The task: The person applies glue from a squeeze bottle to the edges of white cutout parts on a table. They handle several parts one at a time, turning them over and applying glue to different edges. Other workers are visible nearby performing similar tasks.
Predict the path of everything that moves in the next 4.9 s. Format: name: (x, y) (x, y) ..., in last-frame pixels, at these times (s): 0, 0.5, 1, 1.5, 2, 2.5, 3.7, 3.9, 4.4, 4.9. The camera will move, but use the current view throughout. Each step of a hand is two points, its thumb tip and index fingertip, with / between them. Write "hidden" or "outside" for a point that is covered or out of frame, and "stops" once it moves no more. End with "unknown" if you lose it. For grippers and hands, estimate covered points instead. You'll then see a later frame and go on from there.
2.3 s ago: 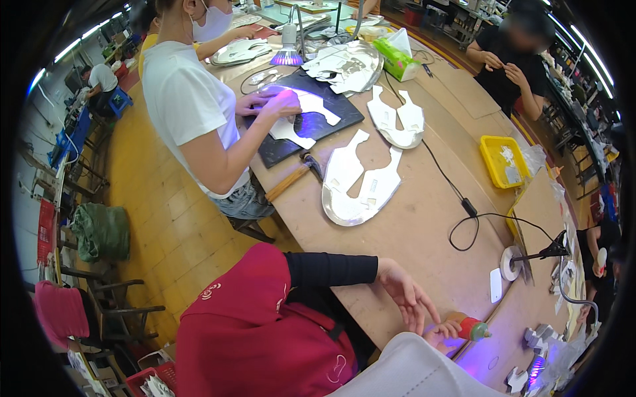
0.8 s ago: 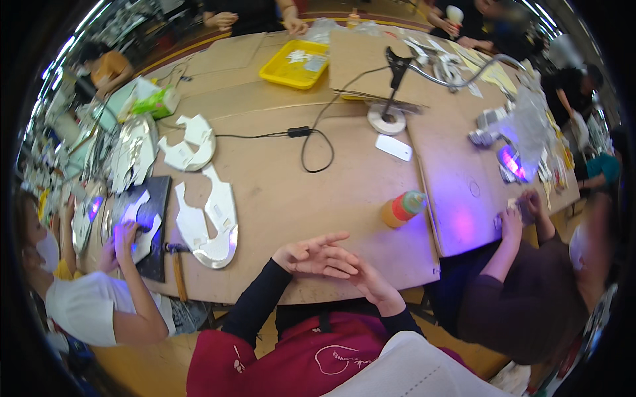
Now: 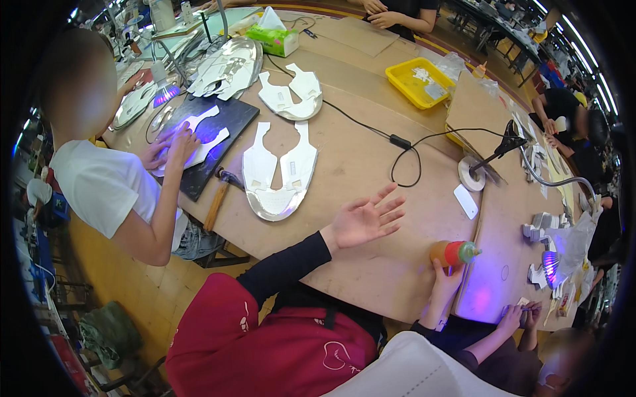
glue squeeze bottle with red label and green cap: (451, 253) (445, 188) stops
left hand: (370, 197)/(396, 185) (365, 202)/(393, 196) (371, 251)/(402, 258) (377, 257)/(411, 255) (379, 256)/(410, 251) (377, 256)/(411, 246) (384, 244)/(414, 234) (381, 240)/(413, 231) (364, 226)/(401, 221) (361, 176)/(378, 168)
right hand: (436, 260)/(465, 249) (438, 200)/(465, 191) (385, 228)/(366, 225) (379, 233)/(370, 226) (382, 228)/(369, 225) (386, 229)/(374, 219) (410, 218)/(383, 206) (416, 220)/(391, 206) (427, 220)/(394, 207) (455, 224)/(444, 210)

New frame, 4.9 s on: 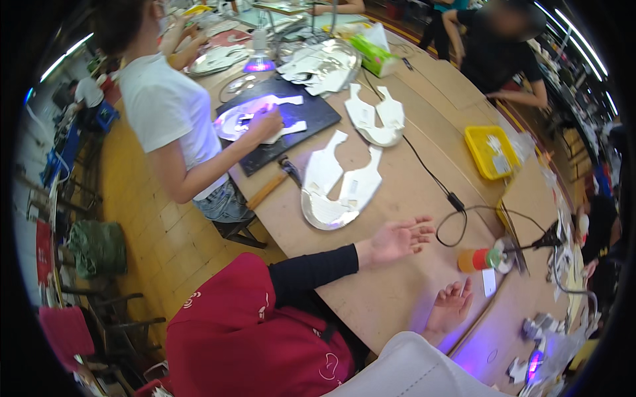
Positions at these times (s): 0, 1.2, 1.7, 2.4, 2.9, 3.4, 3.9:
thick stack of white and silver shoe uppers: hidden hidden hidden (437, 154) (415, 229) (422, 222) (438, 204)
left hand: (414, 219)/(430, 218) (421, 290)/(423, 287) (419, 294)/(430, 287) (378, 180)/(410, 181) (380, 185)/(409, 197) (401, 209)/(411, 207) (400, 177)/(418, 181)
right hand: (473, 295)/(469, 278) (449, 301)/(450, 260) (455, 301)/(452, 261) (458, 296)/(449, 265) (384, 295)/(376, 292) (472, 290)/(485, 289) (462, 278)/(486, 280)

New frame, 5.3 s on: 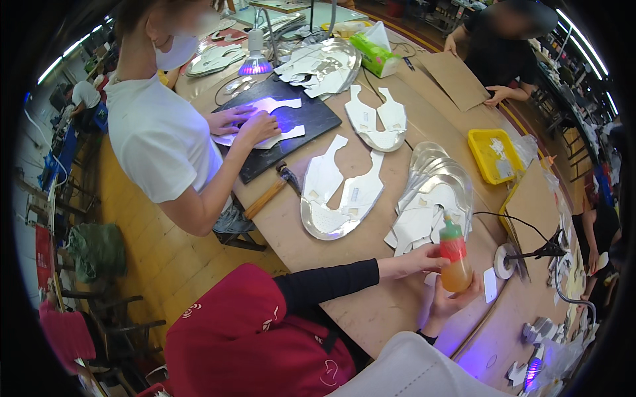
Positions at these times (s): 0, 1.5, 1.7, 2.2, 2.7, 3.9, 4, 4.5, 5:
glue squeeze bottle with red label and green cap: (454, 258) (467, 293) (464, 288) (467, 288) (469, 299) (474, 317) stops
bundle of beige U-shaped cutouts: hidden hidden (240, 11) (240, 11) (301, 136) (433, 333) (426, 329) (391, 326) (399, 324)
thin rubber band: hidden hidden hidden hidden hidden (420, 322) (412, 324) (400, 321) (387, 317)
left hand: (448, 263)/(457, 252) (443, 238)/(448, 250) (438, 226)/(445, 233) (351, 185)/(284, 176) (291, 141)/(264, 104) (414, 327)/(414, 307) (405, 324)/(409, 301) (403, 326)/(409, 308) (392, 328)/(408, 300)
right hand: (443, 277)/(480, 274) (495, 289)/(475, 281) (487, 283)/(468, 276) (490, 283)/(471, 276) (471, 290)/(490, 291) (418, 331)/(422, 332) (413, 332)/(416, 334) (397, 318)/(400, 320) (396, 328)/(393, 330)

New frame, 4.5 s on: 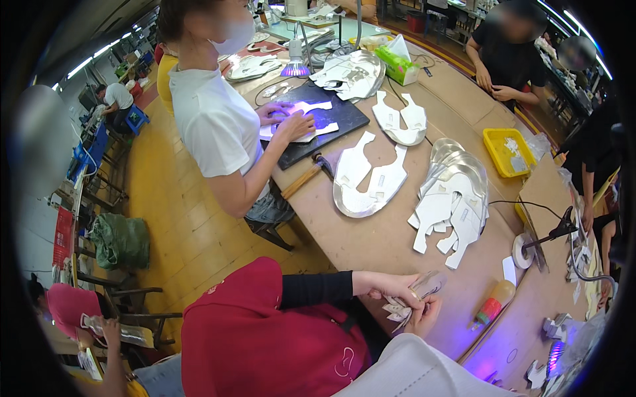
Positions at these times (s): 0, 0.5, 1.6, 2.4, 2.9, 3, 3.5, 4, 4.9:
glue squeeze bottle with red label and green cap: (495, 303) (495, 303) (495, 303) (495, 303) (499, 301) (498, 297) (457, 353) (469, 355) (449, 356)
bundle of beige U-shaped cutouts: (413, 296) (420, 292) (410, 294) (391, 296) (482, 272) (475, 278) (467, 281) stops
small grey paper tag: hidden hidden hidden hidden hidden hidden hidden (433, 272) (506, 257)
thin rubber band: (422, 298) (410, 294) (429, 317) hidden hidden hidden hidden hidden hidden
left hand: (425, 302)/(431, 288) (414, 305)/(430, 279) (380, 297)/(415, 302) (376, 293)/(400, 287) (481, 276)/(482, 274) (475, 274)/(474, 273) (451, 273)/(457, 261) (427, 280)/(439, 268) (486, 270)/(489, 266)
right hand: (419, 299)/(422, 302) (418, 305)/(415, 307) (465, 320)/(456, 308) (478, 332)/(472, 329) (489, 307)/(500, 312) (484, 302)/(494, 311) (459, 359)/(456, 337) (465, 368)/(468, 341) (430, 359)/(460, 338)

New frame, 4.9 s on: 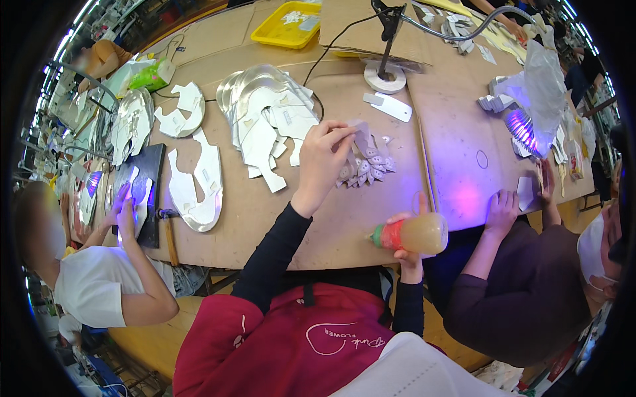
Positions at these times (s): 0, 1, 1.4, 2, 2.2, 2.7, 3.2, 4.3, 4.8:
glue squeeze bottle with red label and green cap: (410, 234) (418, 221) (411, 216) (399, 218) (391, 215) (382, 213) (374, 212) (362, 214) (356, 213)
single beige U-shaped cutout: (358, 131) (351, 225) (351, 230) (349, 229) (351, 229) (351, 230) (350, 230) (349, 231) (346, 235)
left hand: (351, 137)/(351, 131) (363, 249)/(366, 234) (336, 233)/(334, 221) (339, 258)/(342, 245) (357, 262)/(357, 238) (360, 262)/(359, 236) (361, 262)/(358, 234) (349, 260)/(351, 240) (339, 263)/(339, 247)
right hand: (395, 254)/(407, 205) (423, 228)/(444, 201) (419, 221)/(438, 199) (404, 219)/(422, 202) (395, 214)/(415, 200) (383, 211)/(409, 196) (380, 211)/(398, 195) (368, 211)/(389, 197) (358, 212)/(381, 197)

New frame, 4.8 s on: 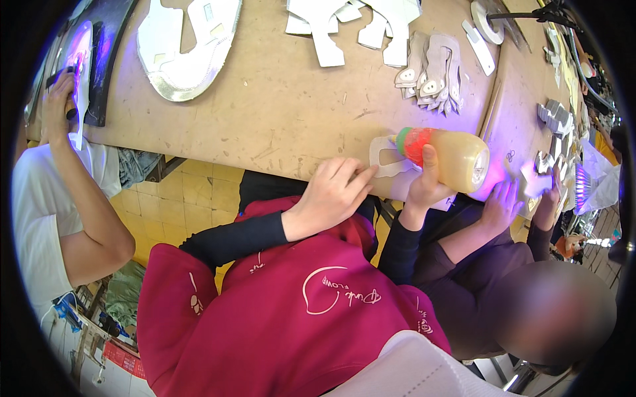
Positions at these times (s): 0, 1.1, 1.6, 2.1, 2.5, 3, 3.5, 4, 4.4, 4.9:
glue squeeze bottle with red label and green cap: (442, 156) (438, 155) (424, 155) (426, 156) (421, 164) (423, 175) (431, 191) (420, 193) (440, 204) (438, 196)
left hand: (364, 186)/(374, 169) (355, 185)/(369, 170) (355, 186)/(369, 170) (355, 186)/(371, 171) (349, 159)/(357, 148) (363, 151)/(368, 140) (366, 151)/(370, 132) (366, 152)/(368, 133) (363, 155)/(368, 140) (368, 167)/(380, 169)
right hand: (422, 143)/(449, 140) (419, 144)/(450, 137) (400, 149)/(430, 136) (399, 149)/(429, 137) (396, 158)/(424, 144) (394, 169)/(429, 156) (409, 183)/(447, 169) (393, 187)/(426, 169) (418, 197)/(453, 182) (412, 188)/(449, 175)

